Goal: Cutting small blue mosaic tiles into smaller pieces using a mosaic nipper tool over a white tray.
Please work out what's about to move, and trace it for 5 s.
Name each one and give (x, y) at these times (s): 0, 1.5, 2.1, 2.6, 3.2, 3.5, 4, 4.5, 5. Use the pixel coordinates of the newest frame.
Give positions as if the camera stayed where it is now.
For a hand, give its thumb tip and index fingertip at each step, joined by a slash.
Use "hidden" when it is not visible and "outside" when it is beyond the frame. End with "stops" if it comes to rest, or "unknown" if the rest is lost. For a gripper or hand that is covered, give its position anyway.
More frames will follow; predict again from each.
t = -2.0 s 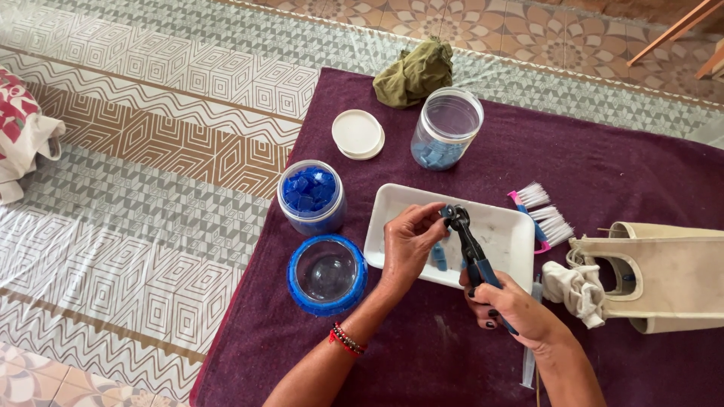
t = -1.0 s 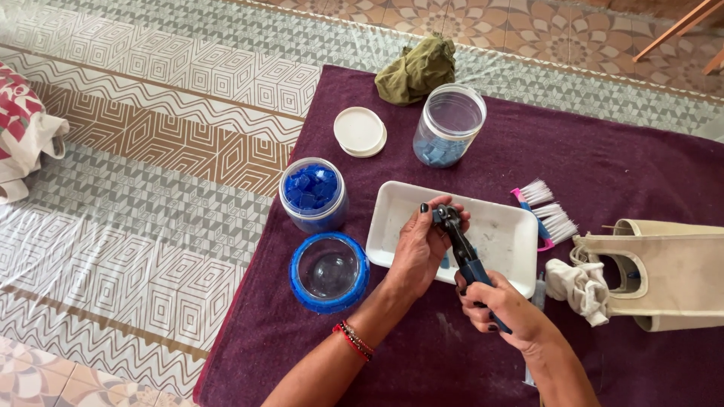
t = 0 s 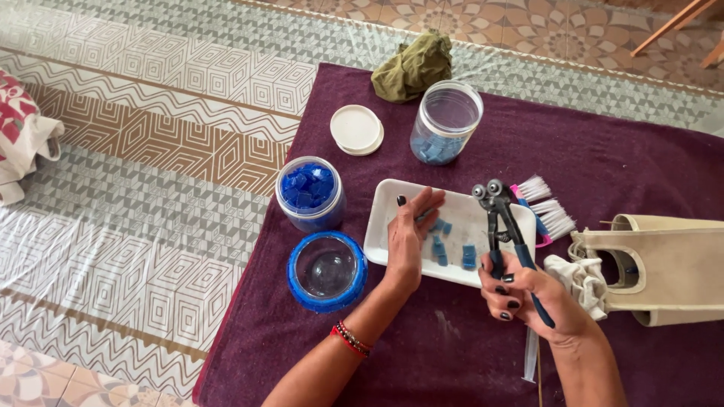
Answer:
small light blue mosaic tile: (468, 251) hidden (457, 224) hidden hidden hidden (456, 225) (458, 210) (455, 216)
left hand: (404, 202)/(430, 189) (459, 253)/(477, 231) (452, 218)/(449, 212) (430, 213)/(438, 211) (454, 268)/(444, 252) (446, 259)/(443, 253) (449, 226)/(456, 213) (453, 223)/(455, 201) (451, 216)/(456, 205)
right hand: (509, 283)/(486, 272) (510, 280)/(492, 264) (506, 282)/(489, 266) (497, 280)/(478, 268) (492, 279)/(475, 266) (490, 280)/(475, 267) (497, 278)/(476, 269) stops

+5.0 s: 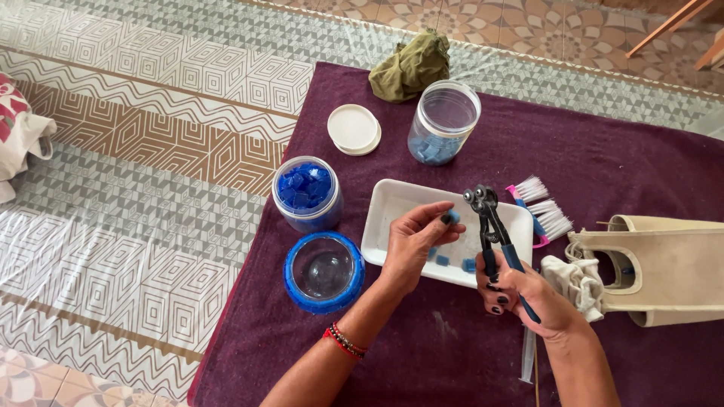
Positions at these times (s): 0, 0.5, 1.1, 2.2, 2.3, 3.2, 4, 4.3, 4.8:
black mosaic nipper with blue handles: (496, 241) (494, 241) (490, 244) (487, 247) (486, 247) (480, 250) stops
left hand: (448, 216)/(453, 205) (446, 215)/(451, 201) (453, 224)/(450, 202) (443, 214)/(436, 194) (441, 211)/(432, 204) (443, 217)/(447, 199) (439, 211)/(443, 205) (443, 213)/(443, 196) (448, 220)/(446, 202)
right hand: (495, 282)/(473, 270) (493, 281)/(473, 271) (489, 284)/(472, 275) (486, 287)/(468, 277) (486, 289)/(468, 278) (478, 288)/(463, 279) stops

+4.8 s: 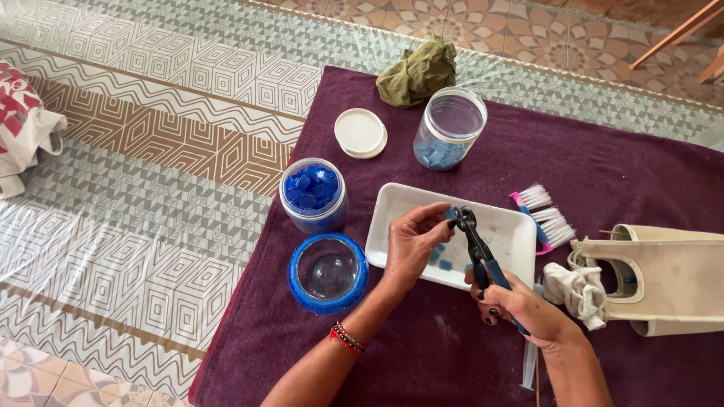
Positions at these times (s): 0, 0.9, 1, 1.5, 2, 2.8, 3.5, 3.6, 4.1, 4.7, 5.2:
black mosaic nipper with blue handles: (482, 259) (481, 260) (481, 260) (482, 259) (483, 259) (482, 260) (482, 259) (482, 259) (486, 264) (521, 253) (545, 224)
left hand: (451, 224)/(450, 206) (452, 226)/(451, 211) (452, 225)/(451, 210) (452, 224)/(450, 210) (453, 224)/(458, 205) (453, 225)/(456, 208) (450, 224)/(455, 207) (451, 225)/(456, 208) (445, 223)/(449, 202) (427, 234)/(445, 196) (411, 235)/(425, 201)
right hand: (483, 294)/(464, 284) (480, 297)/(471, 289) (481, 296)/(471, 288) (481, 297)/(473, 288) (484, 299)/(473, 291) (483, 299)/(473, 293) (483, 298)/(476, 294) (484, 298)/(472, 294) (491, 301)/(462, 292) (511, 294)/(477, 257) (514, 267)/(504, 244)

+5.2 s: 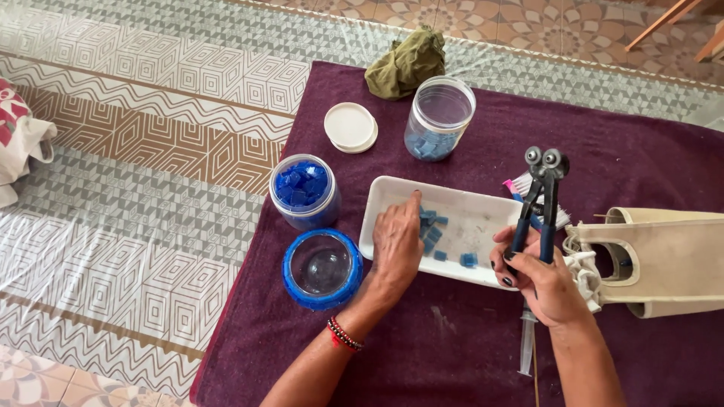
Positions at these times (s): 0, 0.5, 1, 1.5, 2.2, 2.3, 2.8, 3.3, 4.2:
black mosaic nipper with blue handles: (537, 211) (518, 214) (511, 215) (498, 218) (498, 222) (493, 224) (473, 230) (473, 232) (465, 244)
small light blue mosaic tile: hidden hidden hidden hidden hidden (444, 213) (437, 197) (427, 202) (430, 200)
left hand: (405, 228)/(418, 193) (417, 236)/(431, 194) (410, 232)/(427, 187) (410, 243)/(426, 200) (433, 225)/(439, 212) (442, 219)/(444, 200) (437, 208)/(437, 189) (424, 200)/(428, 191) (424, 198)/(424, 196)
right hand: (508, 256)/(497, 233) (491, 255)/(489, 242) (483, 255)/(482, 245) (475, 258)/(472, 250) (481, 267)/(474, 258) (482, 270)/(472, 261) (473, 276)/(458, 267) (471, 275)/(456, 268) (470, 285)/(451, 279)

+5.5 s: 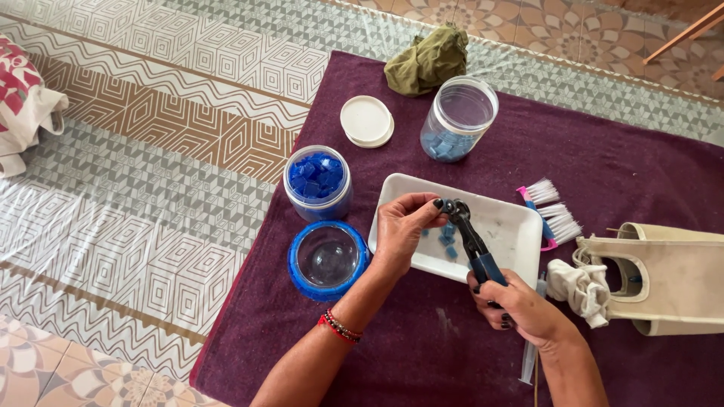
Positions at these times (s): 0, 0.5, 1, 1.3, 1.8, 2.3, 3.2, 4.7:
left hand: (438, 202)/(440, 199) (438, 205)/(439, 201) (441, 205)/(441, 202) (442, 205)/(443, 203) (442, 205)/(444, 204) (441, 207)/(444, 204) (441, 203)/(438, 196) (454, 213)/(455, 198)
right hand: (476, 292)/(472, 293) (474, 295)/(451, 285) (474, 293)/(457, 288) (471, 290)/(459, 287) (468, 290)/(461, 288) (465, 289)/(462, 291) (479, 284)/(460, 281) (480, 291)/(454, 272)

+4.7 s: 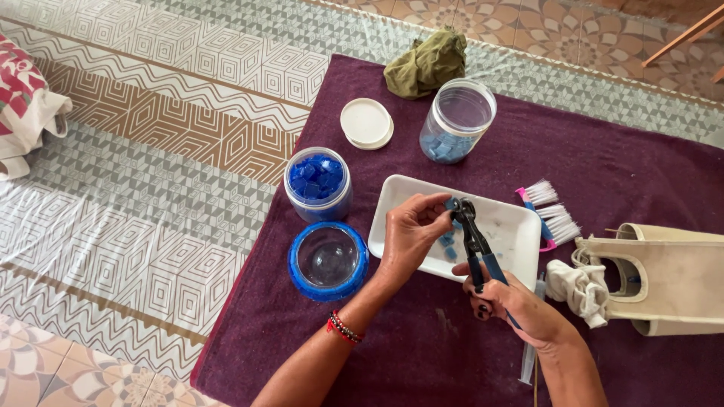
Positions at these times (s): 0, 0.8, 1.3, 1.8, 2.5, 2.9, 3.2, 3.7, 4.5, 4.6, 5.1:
black mosaic nipper with blue handles: (477, 250) (474, 249) (459, 250) (457, 250) (489, 242) (496, 238) (506, 233) (508, 231) (498, 235) stops
left hand: (452, 213)/(453, 198) (444, 212)/(448, 186) (431, 200)/(449, 194) (428, 199)/(447, 192) (401, 194)/(425, 190) (407, 193)/(426, 180) (408, 218)/(410, 167) (432, 232)/(456, 207) (435, 226)/(449, 210) (435, 224)/(448, 212) (447, 212)/(440, 201)
right hand: (479, 290)/(453, 272) (475, 289)/(461, 282) (458, 290)/(447, 288) (451, 288)/(448, 288) (487, 288)/(470, 278) (490, 278)/(468, 263) (495, 278)/(478, 263) (496, 277)/(481, 262) (486, 280)/(472, 267) (486, 280)/(471, 268) (491, 273)/(472, 256)

